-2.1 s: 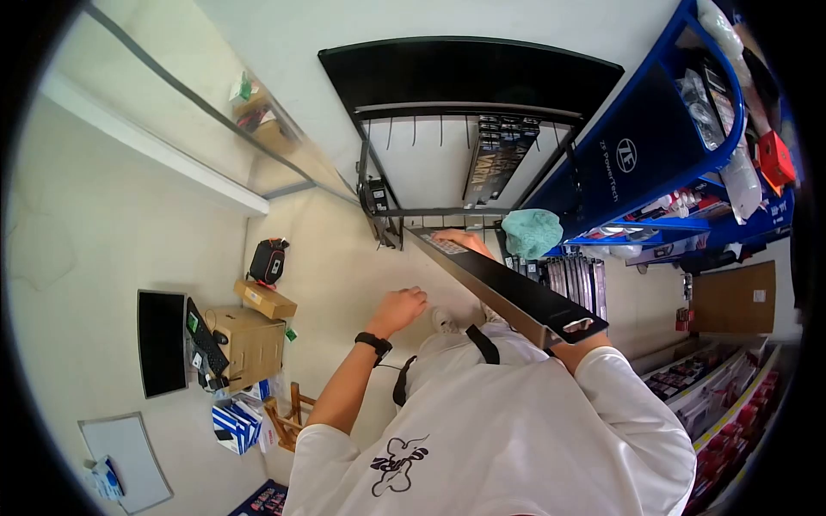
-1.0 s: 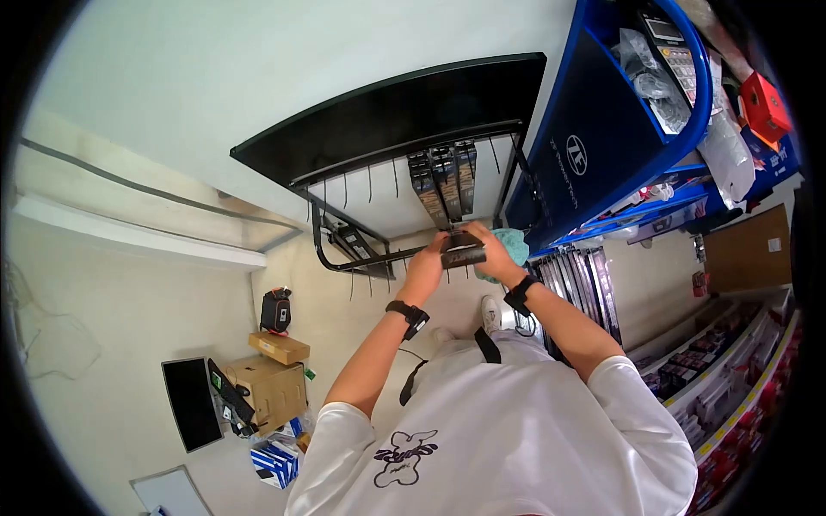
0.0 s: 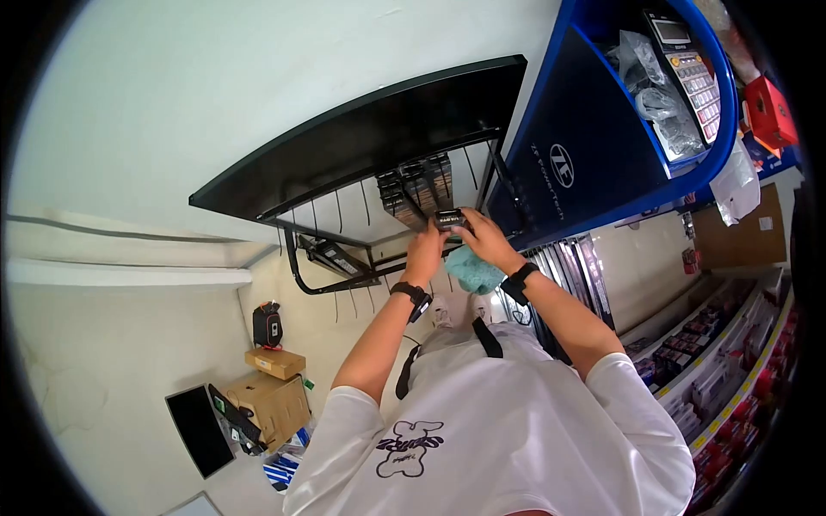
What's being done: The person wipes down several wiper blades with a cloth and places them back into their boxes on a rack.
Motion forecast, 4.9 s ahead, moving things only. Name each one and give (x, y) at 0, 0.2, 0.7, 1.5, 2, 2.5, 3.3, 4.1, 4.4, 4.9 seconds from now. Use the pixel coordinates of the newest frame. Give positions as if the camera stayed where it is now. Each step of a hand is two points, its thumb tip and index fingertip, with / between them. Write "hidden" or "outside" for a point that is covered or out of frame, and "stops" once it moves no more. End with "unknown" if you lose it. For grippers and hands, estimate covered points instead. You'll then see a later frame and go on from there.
long black VARTA wiper blade box: (449, 222) (450, 213) (448, 201) (439, 190) hidden hidden hidden hidden hidden hidden
left hand: (449, 229)/(438, 221) (446, 219)/(434, 215) (443, 220)/(435, 210) (437, 242)/(439, 234) (456, 269)/(464, 259) (497, 297)/(503, 292) (535, 315)/(541, 313) (532, 317)/(537, 315) (525, 308)/(529, 307) (514, 304)/(518, 302)
right hand: (456, 224)/(457, 209) (457, 212)/(457, 200) (457, 203)/(466, 197) (454, 209)/(444, 183) (473, 237)/(469, 232) (543, 300)/(540, 296) (544, 362)/(545, 360) (535, 357)/(536, 356) (533, 350)/(535, 347) (521, 333)/(533, 328)

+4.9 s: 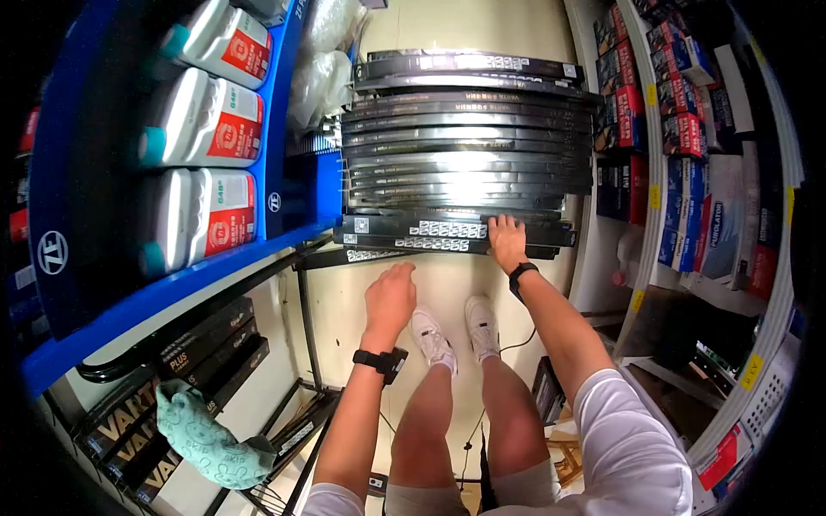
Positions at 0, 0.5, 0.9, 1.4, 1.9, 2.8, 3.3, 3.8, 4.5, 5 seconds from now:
long black VARTA wiper blade box: (454, 230) (465, 241) (484, 293) (510, 404) outside outside outside outside hidden hidden
mint green cleaning cloth: (206, 441) (206, 441) (206, 441) (206, 441) (206, 441) (211, 447) (233, 446) outside outside hidden
left hand: (408, 279)/(410, 267) (411, 294)/(415, 284) (413, 336)/(413, 320) (400, 460)/(366, 434) outside outside outside outside outside unknown
right hand: (493, 244)/(494, 219) (495, 232)/(495, 226) (522, 259)/(514, 249) (585, 308)/(566, 291) (476, 440)/(365, 442) (210, 447)/(177, 421) (226, 447)/(199, 421) outside unknown

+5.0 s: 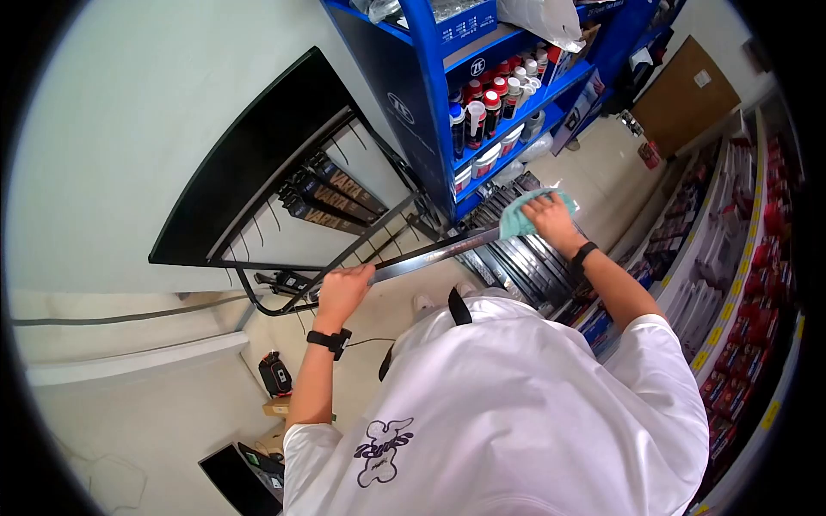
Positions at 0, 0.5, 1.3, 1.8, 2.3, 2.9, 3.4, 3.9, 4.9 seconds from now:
long black VARTA wiper blade box: (441, 252) (450, 249) (435, 238) (439, 239) (444, 236) (438, 247) (433, 256) (424, 253) (344, 263)
mint green cleaning cloth: (533, 213) (558, 203) (547, 192) (508, 195) (445, 247) (517, 212) (564, 203) (502, 219) (425, 255)
left hand: (364, 279)/(365, 271) (370, 287)/(363, 266) (381, 276)/(369, 255) (391, 270)/(377, 263) (409, 261)/(402, 247) (399, 273)/(386, 264) (371, 287)/(360, 276) (380, 280)/(372, 267) (389, 275)/(377, 264)
right hand: (533, 214)/(526, 207) (559, 202)/(554, 197) (559, 198)/(548, 179) (519, 204)/(510, 178) (447, 261)/(410, 233) (503, 217)/(497, 212) (547, 204)/(541, 197) (487, 224)/(482, 221) (420, 258)/(403, 240)

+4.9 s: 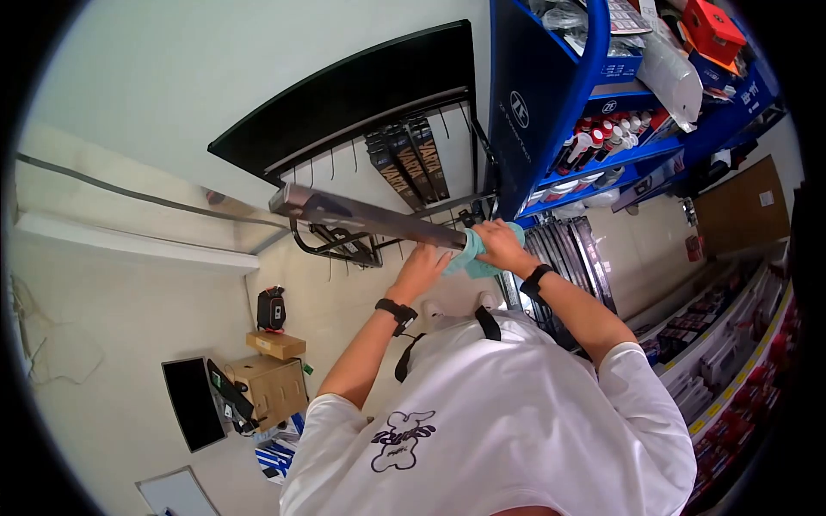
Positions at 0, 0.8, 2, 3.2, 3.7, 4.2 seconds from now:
long black VARTA wiper blade box: (407, 227) (458, 240) (432, 262) (383, 297) (336, 328) (338, 347)
mint green cleaning cloth: (484, 250) (480, 266) (505, 242) (505, 233) (427, 242) (335, 311)
left hand: (446, 255)/(437, 241) (440, 261)/(439, 235) (429, 261)/(434, 254) (372, 315)/(356, 298) (338, 339)/(319, 329) (339, 346)/(328, 337)
right hand: (479, 252)/(472, 228) (468, 267)/(460, 246) (493, 249)/(490, 244) (497, 239)/(484, 222) (424, 248)/(402, 234) (342, 313)/(310, 309)

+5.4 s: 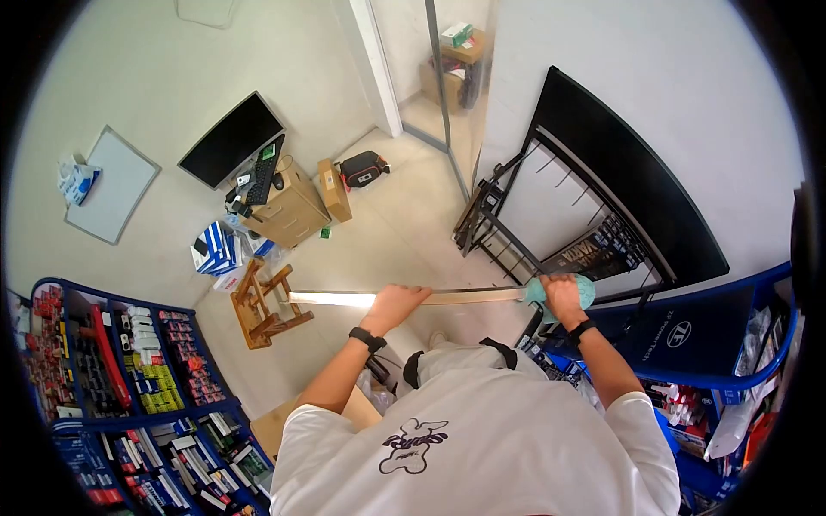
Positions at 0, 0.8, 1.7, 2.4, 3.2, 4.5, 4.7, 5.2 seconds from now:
long black VARTA wiper blade box: (429, 297) (436, 299) (439, 325) (410, 305) (415, 274) (508, 278) (515, 277) (554, 294)
mint green cleaning cloth: (560, 294) (569, 291) (563, 312) stops
left hand: (415, 296)/(423, 288) (418, 302)/(423, 294) (413, 339)/(422, 321) (405, 306)/(419, 289) (425, 279)/(445, 266) (540, 305)/(539, 288) (547, 297)/(550, 285) (571, 295)/(572, 283)
right hand: (550, 287)/(546, 280) (562, 283)/(567, 276) (554, 318)/(563, 294) (555, 314)/(562, 290) (501, 310)/(503, 280) (567, 301)/(585, 285) (572, 297)/(588, 281) (580, 301)/(593, 283)

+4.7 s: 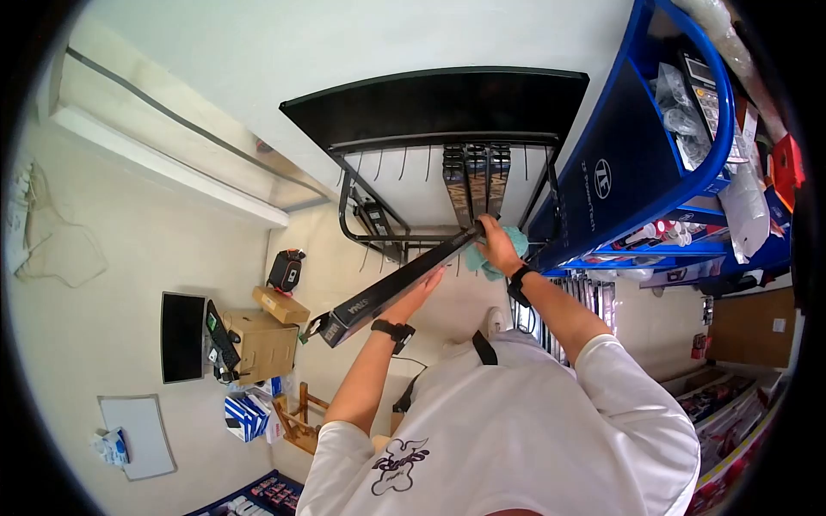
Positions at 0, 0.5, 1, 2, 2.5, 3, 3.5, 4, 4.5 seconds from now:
long black VARTA wiper blade box: (407, 277) (451, 259) (469, 237) (481, 200) (489, 184) (487, 180) hidden hidden hidden
left hand: (440, 272)/(436, 259) (462, 250)/(456, 238) (457, 241)/(457, 224) (471, 216)/(468, 187) (463, 217)/(465, 193) (460, 231)/(469, 220) (484, 250)/(499, 244) (543, 290)/(555, 287) (563, 318)/(571, 320)
right hand: (479, 240)/(480, 215) (486, 238)/(483, 215) (482, 237)/(479, 213) (483, 196)/(490, 189) (482, 193)/(490, 194) (485, 202)/(481, 188) (505, 225)/(501, 218) (573, 303)/(570, 297) (566, 367)/(565, 363)

